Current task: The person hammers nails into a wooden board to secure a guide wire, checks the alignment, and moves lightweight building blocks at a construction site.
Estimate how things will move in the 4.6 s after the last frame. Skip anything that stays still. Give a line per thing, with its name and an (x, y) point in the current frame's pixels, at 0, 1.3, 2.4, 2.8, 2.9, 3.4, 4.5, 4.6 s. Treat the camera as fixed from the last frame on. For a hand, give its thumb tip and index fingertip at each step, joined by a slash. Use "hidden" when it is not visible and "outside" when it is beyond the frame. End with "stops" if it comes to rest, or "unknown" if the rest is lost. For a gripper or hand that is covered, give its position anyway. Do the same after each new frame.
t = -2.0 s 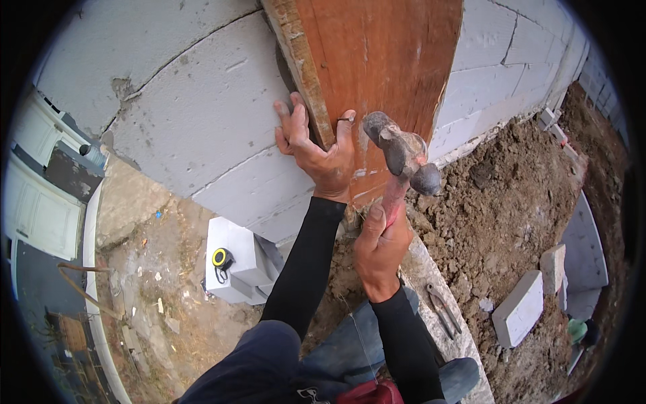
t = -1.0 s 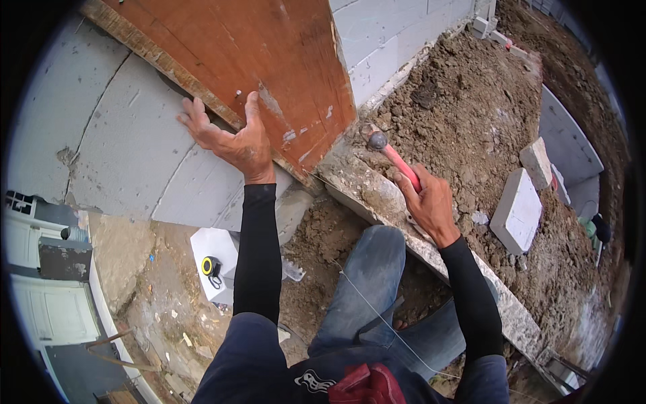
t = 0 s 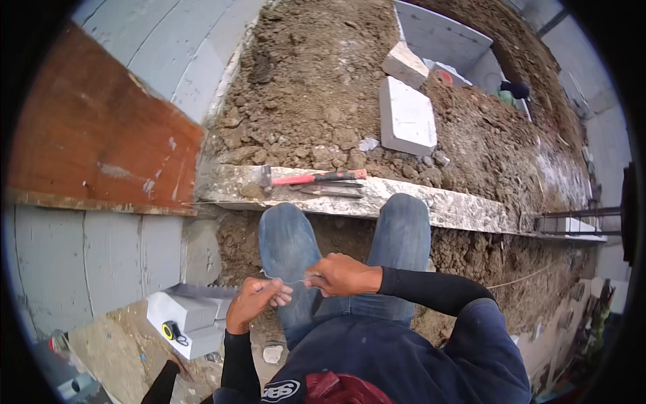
thin white guide string: (297, 283) (343, 281) (124, 298) (146, 265) (160, 251) (161, 252) (144, 224) (126, 224)
left hand: (280, 280)/(288, 292) (172, 252)/(174, 250) (169, 255)/(177, 253) (162, 245)/(168, 241) (166, 241)/(171, 237) (158, 260)/(163, 257) (165, 205)/(172, 201) (149, 201)/(157, 196)
right hand: (312, 286)/(315, 287) (287, 218)/(290, 208) (171, 214)/(179, 207) (213, 183)/(218, 186) (220, 180)/(224, 180) (185, 166)/(184, 164) (275, 53)/(267, 28) (194, 134)/(179, 95)

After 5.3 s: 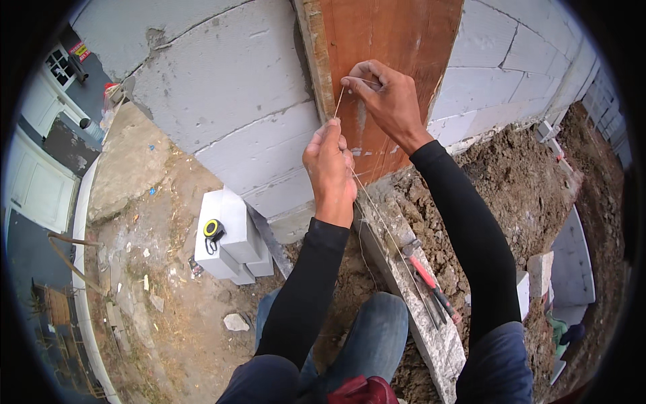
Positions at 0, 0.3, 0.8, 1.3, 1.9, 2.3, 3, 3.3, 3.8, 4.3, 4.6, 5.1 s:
thin white guide string: (338, 106) (347, 106) (348, 101) (351, 108) (346, 101) stops
left hand: (335, 122)/(336, 123) (350, 119)/(352, 124) (350, 107)/(351, 109) (358, 121)/(361, 119) (348, 102)/(352, 101) (352, 116)/(353, 115) (353, 107)/(354, 106) stops
right hand: (352, 81)/(354, 79) (360, 110)/(362, 104) (367, 96)/(369, 102) (379, 118)/(374, 108) (378, 126)/(378, 117) (384, 124)/(379, 115) (392, 116)/(387, 108) (382, 107)/(379, 110) (374, 109)/(376, 128) (380, 111)/(379, 108) (386, 99)/(384, 107) (361, 76)/(343, 78)

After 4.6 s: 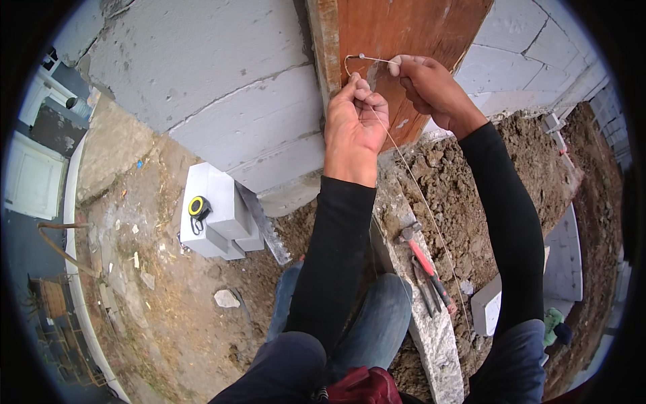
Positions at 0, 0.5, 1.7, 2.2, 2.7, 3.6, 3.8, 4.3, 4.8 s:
thin white guide string: (347, 69) (354, 70) (362, 65) (371, 72) (409, 75) (361, 63) (380, 98) (393, 108) (393, 105)
left hand: (351, 77)/(355, 76) (355, 77)/(357, 76) (357, 69)/(361, 68) (357, 65)/(362, 64) (365, 70)/(365, 67) (357, 67)/(361, 63) (352, 63)/(358, 61) (363, 68)/(370, 63) (360, 64)/(366, 59)
right hand: (402, 68)/(399, 77) (377, 37)/(353, 38) (382, 72)/(385, 79) (407, 99)/(412, 94) (400, 22)/(386, 34) (371, 84)/(370, 83) (367, 89)/(364, 89) (370, 89)/(368, 98) (378, 85)/(377, 85)

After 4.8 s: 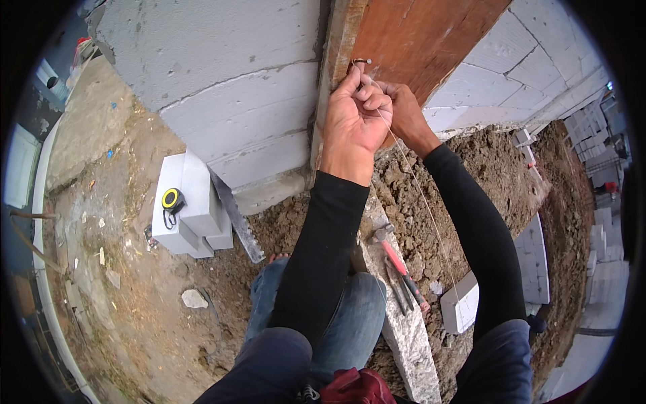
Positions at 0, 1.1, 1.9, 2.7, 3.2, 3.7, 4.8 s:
red-handled hammer: (398, 264) (398, 264) (398, 264) (398, 264) (398, 264) (399, 263) (451, 115)
thin white guide string: (376, 109) (371, 84) (353, 74) (355, 89) (366, 103) (360, 89) (351, 90)
left hand: (351, 67)/(357, 64) (348, 66)/(355, 65) (354, 80)/(358, 82) (352, 82)/(354, 84) (349, 73)/(354, 76) (356, 101)/(358, 103) (357, 105)/(360, 109)
right hand: (364, 90)/(361, 89) (368, 76)/(364, 88) (361, 89)/(353, 102) (366, 133)/(360, 106) (385, 161)/(383, 126) (396, 275)/(405, 263) (452, 107)/(444, 132)

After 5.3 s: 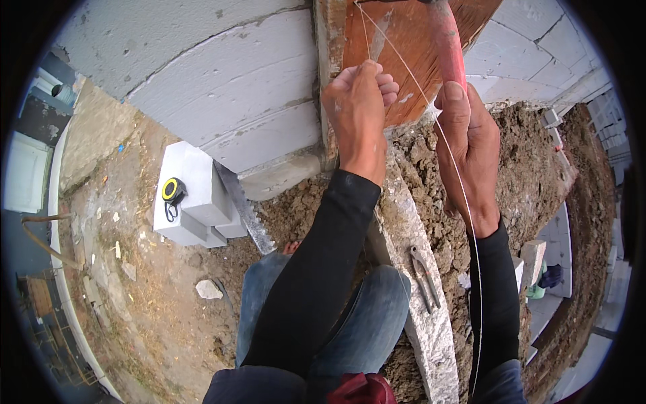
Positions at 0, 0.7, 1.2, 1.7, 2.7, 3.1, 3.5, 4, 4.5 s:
red-handled hammer: (453, 76) (441, 79) (418, 216) (414, 228) stops
thin white guide string: (366, 45) (371, 45) (368, 57) (371, 93) (387, 47) (382, 22) (382, 21) (381, 22) (377, 32)
left hand: (374, 64)/(380, 70) (376, 67)/(380, 72) (357, 75)/(361, 80) (357, 115)/(361, 121) (401, 85)/(398, 74) (355, 39)/(354, 14) (349, 48)/(354, 8) (343, 43)/(352, 9) (332, 45)/(351, 8)
right hand: (451, 91)/(442, 103) (434, 100)/(430, 110) (423, 222)/(427, 219) (409, 136)/(407, 124) (405, 49)/(384, 25) (416, 42)/(393, 23) (389, 5)/(386, 11) (395, 10)/(398, 13) (390, 35)/(391, 34)

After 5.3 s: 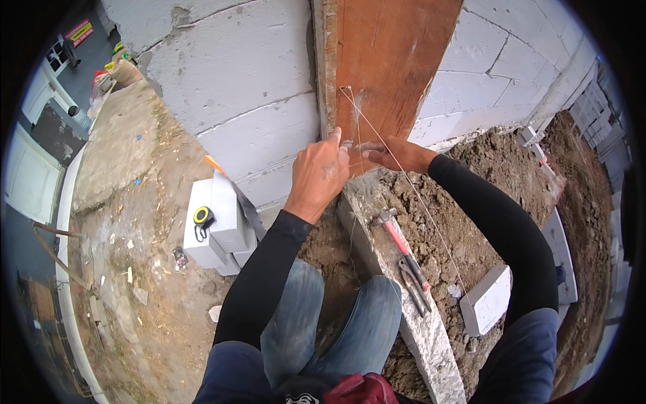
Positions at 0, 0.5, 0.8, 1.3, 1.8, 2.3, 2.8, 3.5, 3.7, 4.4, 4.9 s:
red-handled hammer: (401, 244) (401, 244) (401, 244) (401, 244) (401, 244) (401, 244) (399, 247) outside outside outside hidden
left hand: (341, 150)/(334, 132) (301, 250)/(293, 227) (289, 323)/(276, 286) (283, 313)/(290, 285) (251, 315)/(260, 297) (364, 243)/(382, 233) (386, 224)/(390, 225) (244, 387)/(265, 402) outside (343, 380)/(360, 362) (261, 346)/(280, 333)
right hand: (367, 154)/(366, 149) (429, 164)/(429, 134) (448, 169)/(445, 132) (446, 172)/(448, 150) outside/(293, 397) outside (242, 398)/outside outside outside outside/(174, 398) (169, 385)/(171, 378)

